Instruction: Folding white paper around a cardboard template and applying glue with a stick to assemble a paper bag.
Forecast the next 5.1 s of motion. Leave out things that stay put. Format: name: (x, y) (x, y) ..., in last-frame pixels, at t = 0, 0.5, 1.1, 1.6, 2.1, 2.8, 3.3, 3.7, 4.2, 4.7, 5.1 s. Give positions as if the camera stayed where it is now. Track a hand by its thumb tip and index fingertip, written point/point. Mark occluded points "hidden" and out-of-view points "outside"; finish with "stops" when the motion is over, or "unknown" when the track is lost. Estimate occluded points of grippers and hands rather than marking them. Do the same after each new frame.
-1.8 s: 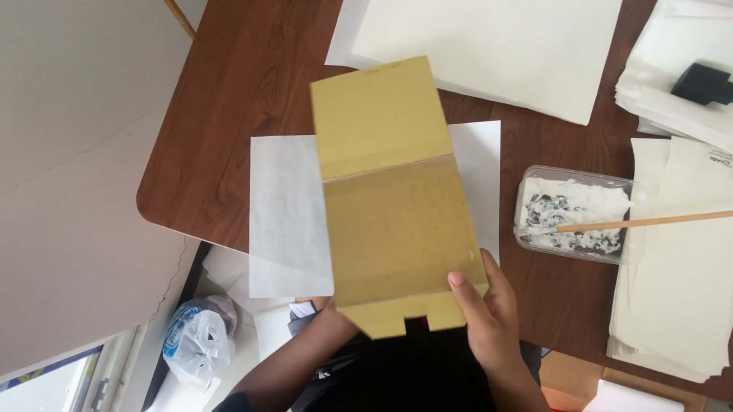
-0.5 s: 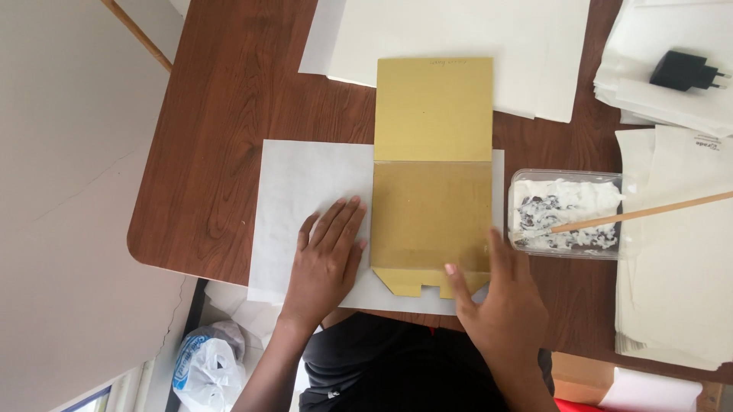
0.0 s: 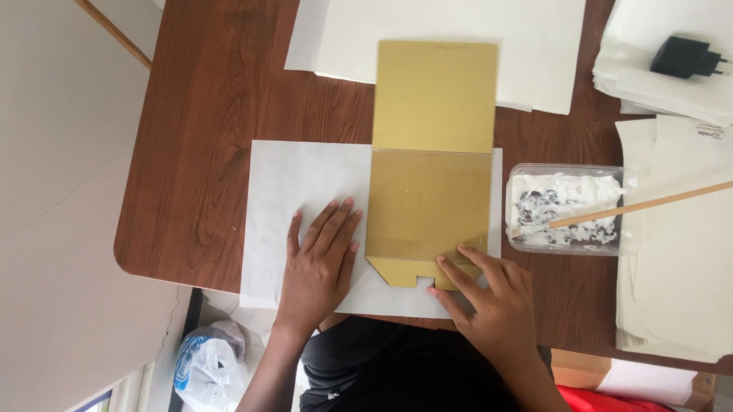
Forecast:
yellow cardboard template: (432, 164) (425, 164) (415, 161) (410, 160) (411, 160) (411, 164) (410, 163) (415, 164) (417, 169) stops
white paper sheet: (371, 231) (371, 231) (371, 231) (371, 231) (371, 231) (371, 231) (371, 231) (375, 233) (369, 235) (424, 258) (422, 242)
left hand: (352, 244)/(359, 214) (354, 245)/(358, 215) (356, 248)/(363, 210) (361, 247)/(362, 218) (365, 248)/(361, 219) (366, 247)/(361, 215) (366, 247)/(360, 217) (215, 288)/(214, 292) (251, 297)/(264, 319) (414, 319)/(412, 317) (458, 310)/(450, 307)
right hand: (433, 287)/(440, 264) (433, 284)/(439, 260) (438, 285)/(426, 255) (443, 282)/(430, 258) (446, 282)/(431, 263) (464, 282)/(438, 275) (457, 283)/(438, 274) (444, 292)/(440, 275) (457, 302)/(454, 290) (457, 308)/(447, 288) (489, 296)/(493, 261)

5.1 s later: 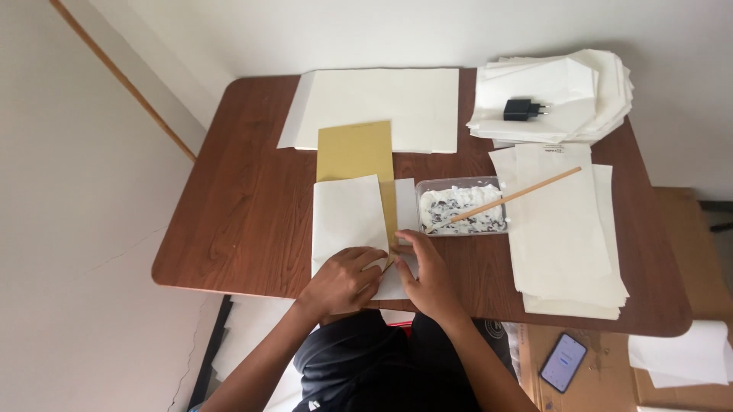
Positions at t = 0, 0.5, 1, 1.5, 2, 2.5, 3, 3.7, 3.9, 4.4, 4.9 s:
white paper sheet: (359, 238) (355, 238) (351, 240) (349, 238) (361, 240) (361, 238) (355, 245) (358, 251) stops
left hand: (381, 278)/(377, 279) (374, 284)/(367, 286) (370, 298)/(373, 284) (329, 240)/(338, 229) (356, 231)/(355, 206) (366, 234)/(358, 198) (355, 256)/(365, 204) (356, 263)/(365, 208) (358, 262)/(366, 208) (355, 265)/(367, 207) (352, 267)/(368, 216)
right hand: (399, 262)/(396, 234) (391, 254)/(387, 238) (376, 262)/(369, 247) (377, 262)/(370, 255) (386, 257)/(380, 245) (409, 239)/(413, 215) (409, 275)/(426, 253) (412, 309)/(411, 334) (411, 323)/(399, 328) (406, 302)/(414, 295) (399, 265)/(409, 269)

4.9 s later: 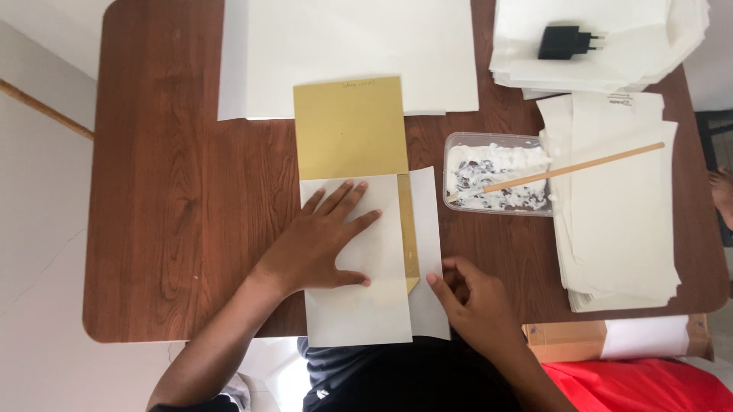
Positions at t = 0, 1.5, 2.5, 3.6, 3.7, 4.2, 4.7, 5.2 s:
yellow cardboard template: (355, 188) (355, 188) (355, 188) (355, 188) (355, 188) (355, 188) (355, 188) (361, 205)
white paper sheet: (369, 256) (365, 263) (363, 267) (372, 280) stops
left hand: (368, 284)/(378, 215) (385, 290)/(369, 222) (347, 250)/(316, 215) (346, 271)/(314, 240) (344, 277)/(314, 235) (345, 346)/(330, 246) (332, 376)/(317, 295) (342, 260)/(319, 225)
right hand: (430, 278)/(437, 275) (406, 245)/(413, 218) (411, 255)/(423, 218) (352, 249)/(323, 219) (350, 256)/(324, 221) (352, 271)/(331, 224) (352, 273)/(326, 216) (372, 182)/(375, 145)

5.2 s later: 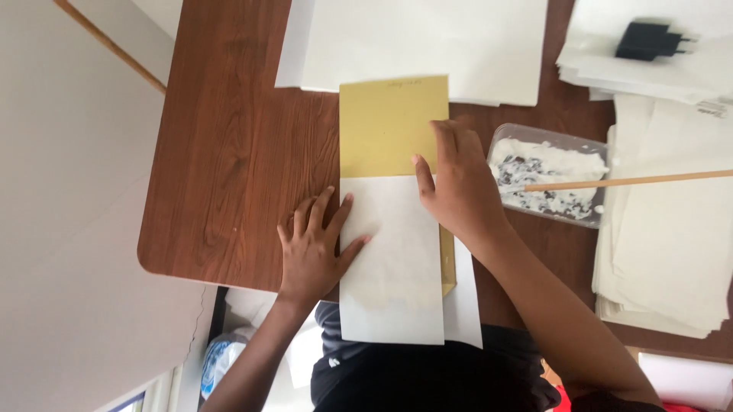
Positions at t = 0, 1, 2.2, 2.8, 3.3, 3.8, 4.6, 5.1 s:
yellow cardboard template: (395, 189) (402, 185) (410, 186) (361, 159) (365, 171) (376, 177) stops
white paper sheet: (396, 259) (399, 271) (402, 274) (373, 244) (370, 243) (380, 245) stops
left hand: (368, 239)/(352, 202) (341, 217)/(334, 205) (340, 229)/(346, 229) (301, 183)/(309, 191) (317, 178)/(318, 191) (345, 186)/(318, 205) (391, 243)/(383, 186) (400, 249)/(413, 186)
right hand: (410, 167)/(418, 130) (477, 139)/(473, 128) (488, 142)/(492, 129) (418, 182)/(431, 165) (429, 182)/(434, 181) (430, 191)/(416, 186) (418, 227)/(407, 195) (414, 245)/(415, 205)

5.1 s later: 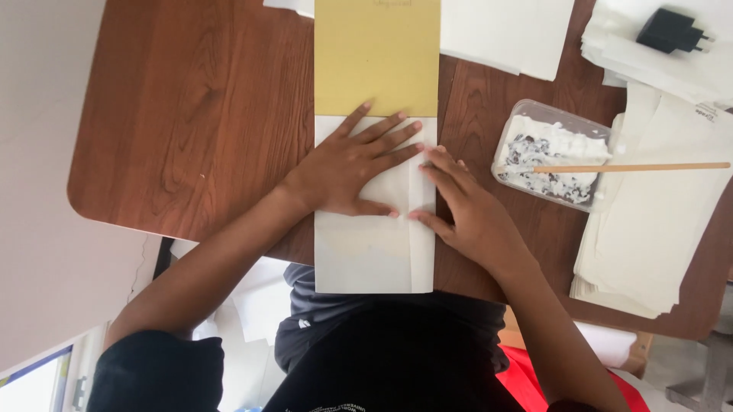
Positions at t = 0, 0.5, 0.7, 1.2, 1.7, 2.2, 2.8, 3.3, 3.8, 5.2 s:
left hand: (401, 215)/(423, 147) (398, 217)/(420, 149) (397, 217)/(422, 143) (401, 221)/(425, 142) (401, 221)/(414, 146) (394, 228)/(404, 170) (414, 258)/(413, 177) (416, 231)/(417, 174) (416, 230)/(419, 171) (409, 232)/(425, 185)
right hand: (417, 211)/(423, 169) (411, 300)/(403, 242) (412, 326)/(403, 261) (431, 307)/(432, 269) (426, 298)/(424, 281) (419, 291)/(431, 237) (416, 288)/(426, 267) (412, 294)/(436, 246) (427, 282)/(421, 258) (429, 223)/(422, 183)

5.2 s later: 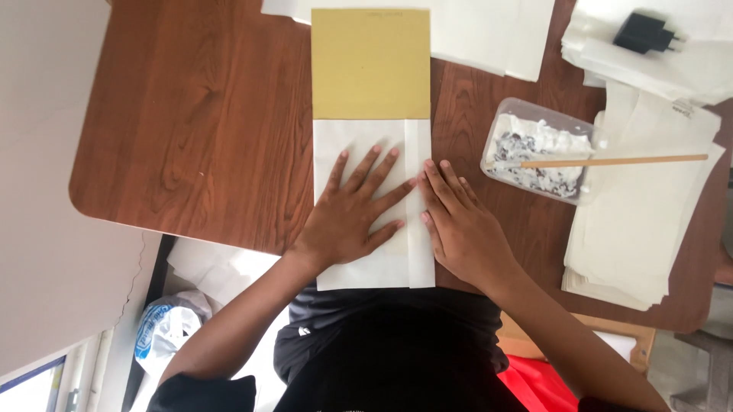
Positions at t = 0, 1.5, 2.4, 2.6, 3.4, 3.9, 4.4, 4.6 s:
white paper sheet: (373, 204) (380, 205) (391, 210) stops
long wooden glue stick: (600, 161) (600, 161) (600, 161) (601, 165) (688, 192) (683, 190) (676, 192) (652, 181)
left hand: (404, 224)/(419, 179) (405, 220)/(403, 162) (410, 220)/(415, 168) (409, 217)/(414, 169) (409, 210)/(409, 171) stops
right hand: (423, 215)/(415, 177) (398, 305)/(396, 266) (680, 174)/(677, 185) (668, 155)/(652, 183) outside/(694, 193) outside/(702, 194) outside/(700, 195) (722, 171)/(679, 191)

